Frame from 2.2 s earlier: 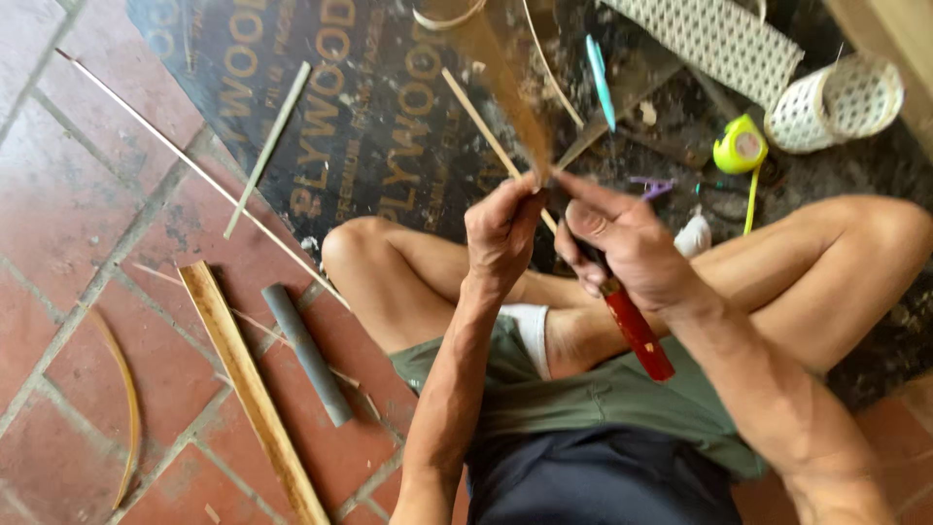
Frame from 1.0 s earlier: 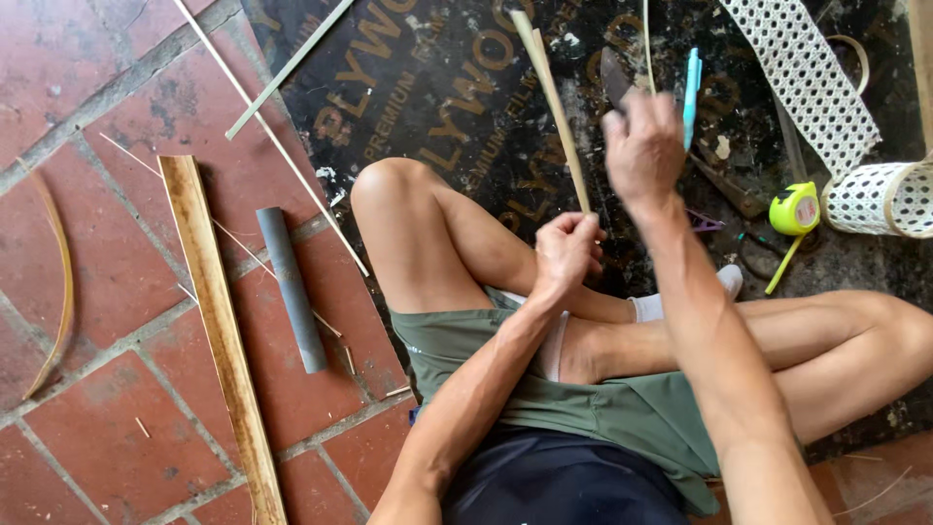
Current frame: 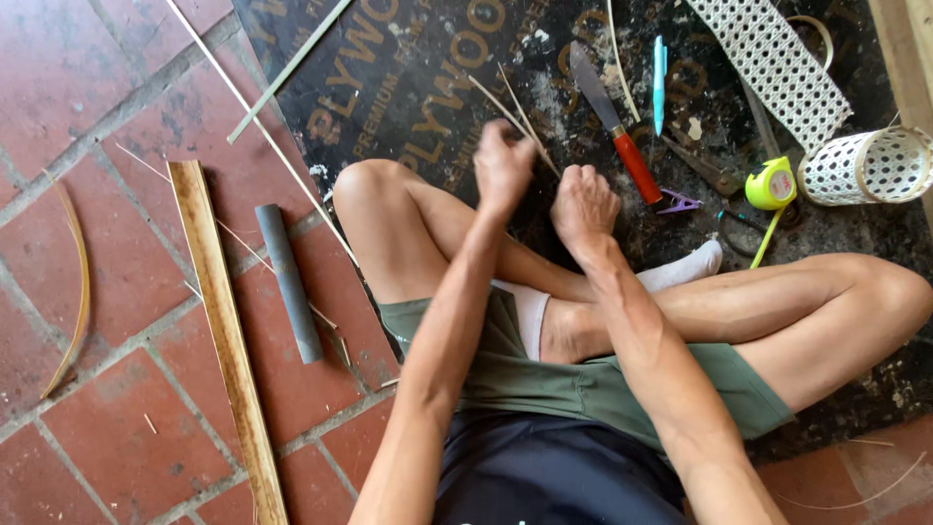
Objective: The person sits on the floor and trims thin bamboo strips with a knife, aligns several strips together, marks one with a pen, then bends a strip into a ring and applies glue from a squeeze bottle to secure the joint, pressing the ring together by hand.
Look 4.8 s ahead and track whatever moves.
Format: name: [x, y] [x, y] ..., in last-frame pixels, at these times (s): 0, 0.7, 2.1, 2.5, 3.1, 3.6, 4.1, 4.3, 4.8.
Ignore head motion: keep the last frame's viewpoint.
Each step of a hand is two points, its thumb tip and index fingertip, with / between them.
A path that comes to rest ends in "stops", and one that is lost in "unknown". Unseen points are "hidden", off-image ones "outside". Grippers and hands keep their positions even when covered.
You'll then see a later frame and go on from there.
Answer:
thin flat bamboo strip: [528, 131] [496, 157] [645, 145] [683, 219] [662, 317] [732, 329] [660, 285] [641, 264] [648, 269]
thin flat bamboo strip: [535, 137] [507, 157] [614, 146] [637, 214] [670, 306] [749, 321] [685, 284] [661, 265] [661, 262]
gray plastic pipe: [289, 283] [289, 283] [288, 256] [480, 165] [620, 251] [566, 241] [664, 419] [663, 432] [586, 220]
left hand: [528, 133]/[511, 122] [475, 141]/[474, 133] [310, 274]/[271, 271] [465, 244]/[471, 217] [576, 283]/[622, 314] [540, 284]/[591, 293] [599, 390]/[609, 386] [607, 394]/[609, 388] [557, 223]/[588, 244]
right hand: [569, 183]/[572, 183] [547, 214]/[542, 199] [588, 148]/[585, 151] [637, 218]/[623, 216] [699, 318]/[676, 305] [653, 312]/[663, 307] [674, 231]/[648, 243] [634, 261]/[614, 271] [681, 281]/[667, 264]

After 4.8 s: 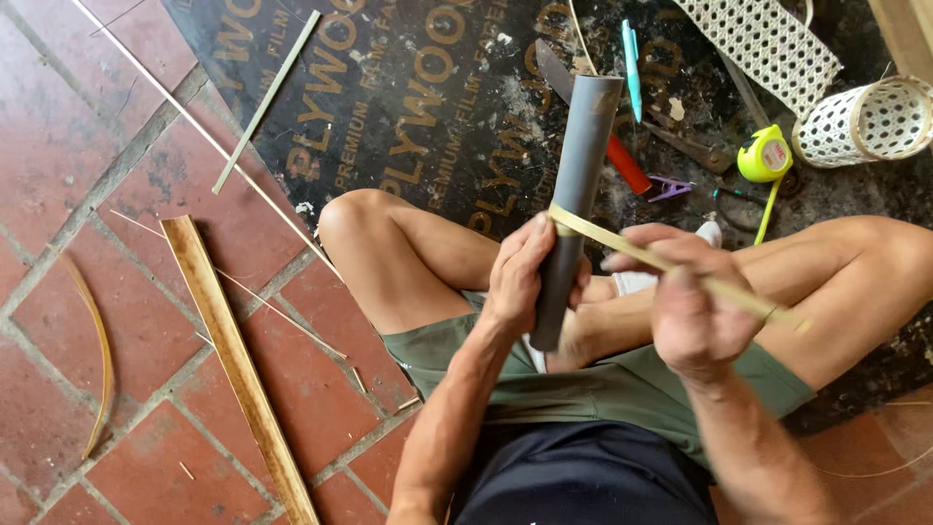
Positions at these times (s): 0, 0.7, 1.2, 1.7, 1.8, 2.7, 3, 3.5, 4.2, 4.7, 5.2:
thin flat bamboo strip: [641, 255] [624, 302] [562, 199] [572, 276] [581, 317] [545, 286] [535, 277] [557, 259] [531, 276] [615, 244] [658, 275]
thin flat bamboo strip: [641, 255] [655, 318] [573, 211] [585, 276] [604, 316] [583, 276] [577, 264] [521, 242] [508, 264] [529, 224] [529, 224]
gray plastic pipe: [573, 211] [708, 371] [540, 206] [585, 270] [606, 303] [648, 374] [581, 255] [482, 229] [451, 272] [290, 332] [312, 333]
left hand: [542, 219]/[579, 235] [606, 353]/[646, 329] [543, 215]/[548, 165] [551, 270]/[570, 307] [569, 310]/[595, 356] [556, 348]/[582, 388] [526, 290]/[543, 298] [482, 282]/[481, 261] [446, 330]/[430, 296] [300, 333]/[271, 335] [539, 295]/[533, 273]
right hand: [674, 267]/[658, 250] [615, 256]/[571, 252] [592, 223]/[586, 241] [605, 269]/[608, 274] [604, 316]/[597, 275] [552, 429]/[525, 402] [568, 247]/[545, 207] [542, 230]/[535, 195] [499, 242]/[497, 222] [611, 184]/[607, 173] [683, 227]/[711, 186]

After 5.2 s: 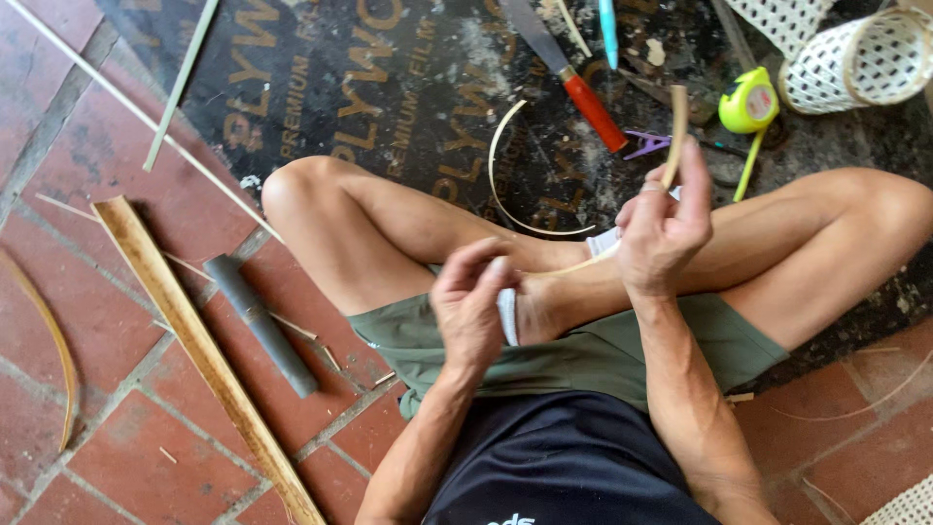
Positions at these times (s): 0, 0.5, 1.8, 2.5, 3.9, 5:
thin flat bamboo strip: [630, 233] [604, 236] [549, 323] [552, 314] [546, 305] [543, 308]
left hand: [506, 261]/[500, 238] [555, 246]/[560, 227] [517, 362]/[513, 343] [541, 358]/[531, 340] [538, 361]/[542, 334] [547, 331]/[538, 316]
right hand: [656, 180]/[687, 134] [617, 202]/[629, 149] [583, 345]/[589, 323] [587, 351]/[580, 328] [593, 350]/[572, 340] [568, 321]/[576, 321]

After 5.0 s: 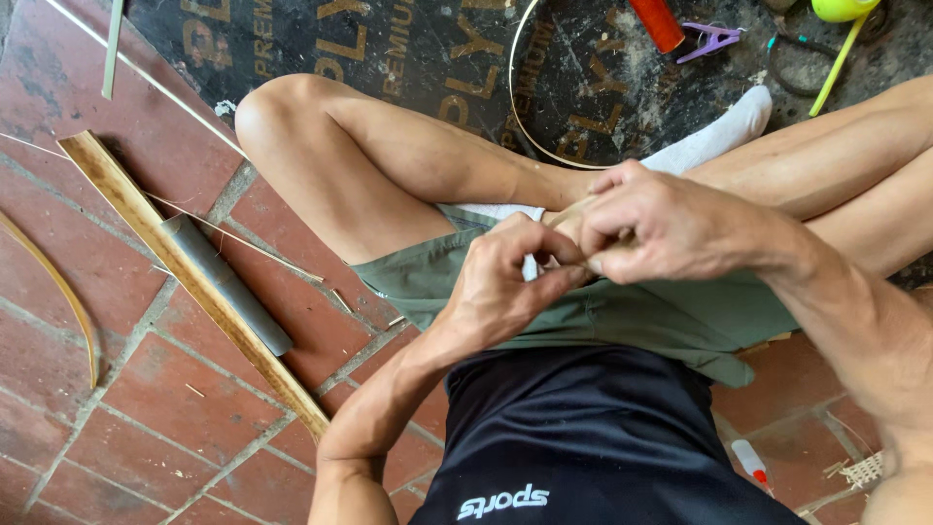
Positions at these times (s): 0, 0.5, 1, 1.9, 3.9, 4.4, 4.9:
thin flat bamboo strip: [571, 248] [538, 220] [545, 235] [520, 249] [713, 276] [707, 294] [675, 270]
glue squeeze bottle with red cap: [749, 462] [749, 462] [749, 462] hidden [769, 457] [785, 409] [823, 292]
left hand: [576, 274]/[566, 258] [524, 245]/[497, 237] [536, 279]/[535, 263] [516, 275]/[514, 255] [677, 321]/[697, 295] [699, 340]/[706, 298] [677, 314]/[674, 266]
right hand: [601, 263]/[610, 263] [574, 206]/[570, 199] [552, 271]/[554, 277] [532, 270]/[538, 266] [771, 439]/[792, 468] unknown

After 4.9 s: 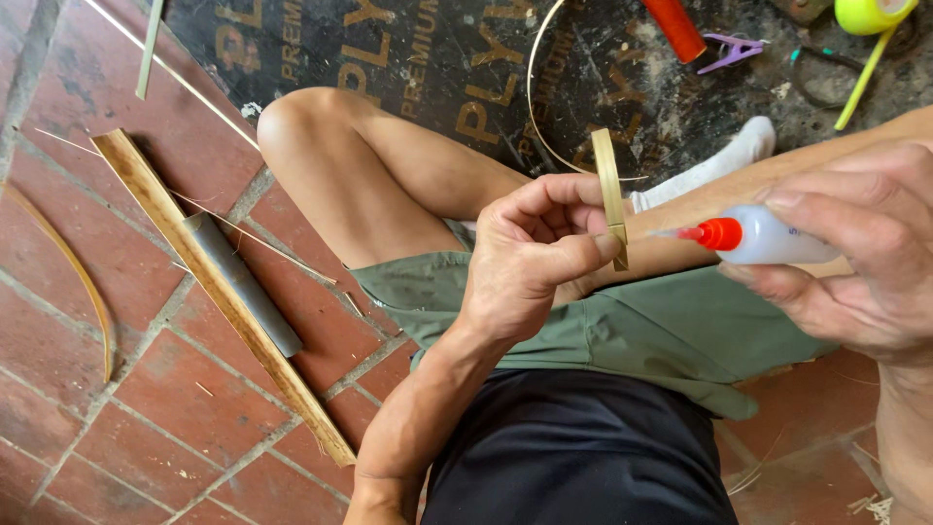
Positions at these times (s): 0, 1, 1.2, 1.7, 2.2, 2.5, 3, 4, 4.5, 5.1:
thin flat bamboo strip: [609, 197] [590, 176] [591, 175] [590, 170] [584, 154] [589, 151] [589, 161] [500, 132] [494, 168] [473, 194]
glue squeeze bottle with red cap: [770, 235] [788, 240] [792, 245] [784, 255] [800, 199] [762, 212] [758, 230] outside hidden hidden
purple clothespin: [730, 52] [730, 52] [730, 52] [730, 52] [730, 52] [730, 52] [730, 52] [730, 52] [730, 52] outside
left hand: [611, 242]/[609, 195] [604, 242]/[606, 196] [602, 242]/[606, 200] [601, 238]/[604, 194] [593, 217]/[592, 172] [599, 217]/[598, 180] [598, 224]/[603, 181] [503, 180]/[497, 144] [499, 209]/[500, 178] [475, 221]/[469, 195]
right hand: [729, 259]/[790, 205] [759, 262]/[740, 215] [769, 293]/[744, 248] [782, 264]/[734, 227] [758, 220]/[800, 143] [741, 221]/[743, 169] [749, 222]/[712, 180] outside outside [687, 31]/[709, 23]

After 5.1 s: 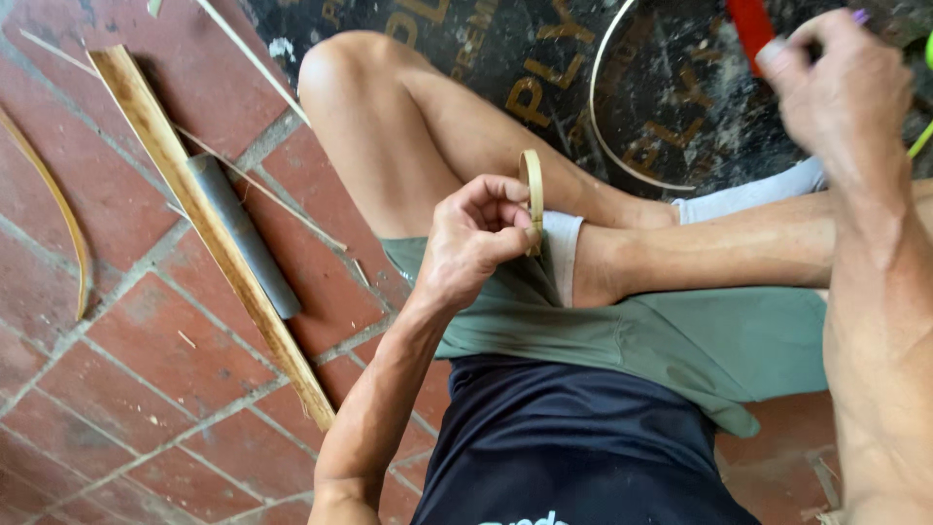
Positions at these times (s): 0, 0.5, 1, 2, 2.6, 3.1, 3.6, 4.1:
thin flat bamboo strip: [532, 201] [537, 192] [541, 188] [544, 190] [546, 198] [578, 165] [598, 194] [593, 211]
purple clothespin: [857, 17] [754, 96] [555, 209] [555, 201] [565, 203] [592, 212] [613, 251] [615, 263]
left hand: [530, 230]/[528, 201] [533, 226]/[527, 191] [540, 228]/[529, 181] [509, 213]/[525, 170] [505, 240]/[527, 212] [554, 236]/[530, 196] [590, 269]/[589, 255] [596, 280]/[594, 269]
right hand: [773, 58]/[797, 53] [739, 145]/[748, 124] [596, 235]/[582, 209] [596, 203]/[584, 176] [618, 203]/[593, 184] [634, 234]/[630, 187] [654, 286]/[638, 228] [644, 308]/[619, 225]

